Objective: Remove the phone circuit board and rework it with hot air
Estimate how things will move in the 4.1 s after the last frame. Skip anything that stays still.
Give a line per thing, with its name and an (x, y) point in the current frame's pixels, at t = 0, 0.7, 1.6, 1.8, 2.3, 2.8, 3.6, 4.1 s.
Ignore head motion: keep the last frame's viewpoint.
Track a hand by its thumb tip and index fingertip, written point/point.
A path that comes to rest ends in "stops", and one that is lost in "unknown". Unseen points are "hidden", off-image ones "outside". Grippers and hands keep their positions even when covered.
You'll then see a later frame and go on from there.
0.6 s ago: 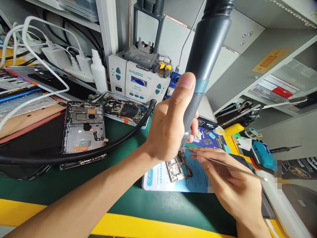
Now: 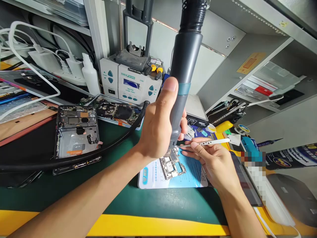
dark gray hot air gun: (183, 79) (182, 81) (178, 79) (174, 76) (175, 76) (176, 76) stops
metal tweezers: (206, 143) (209, 145) (202, 148) (201, 148) (200, 153) (201, 154) (198, 155) (198, 155)
left hand: (172, 76)/(191, 118) (167, 75)/(187, 120) (165, 71)/(182, 115) (159, 69)/(180, 113) (164, 71)/(180, 115) (161, 68)/(180, 115) (169, 71)/(183, 115) (169, 70)/(183, 115)
right hand: (193, 141)/(191, 141) (194, 145)/(193, 145) (188, 148)/(186, 150) (186, 150)/(184, 152) (183, 153)/(179, 160) (183, 153)/(180, 163) (180, 154)/(177, 162) (180, 154)/(177, 164)

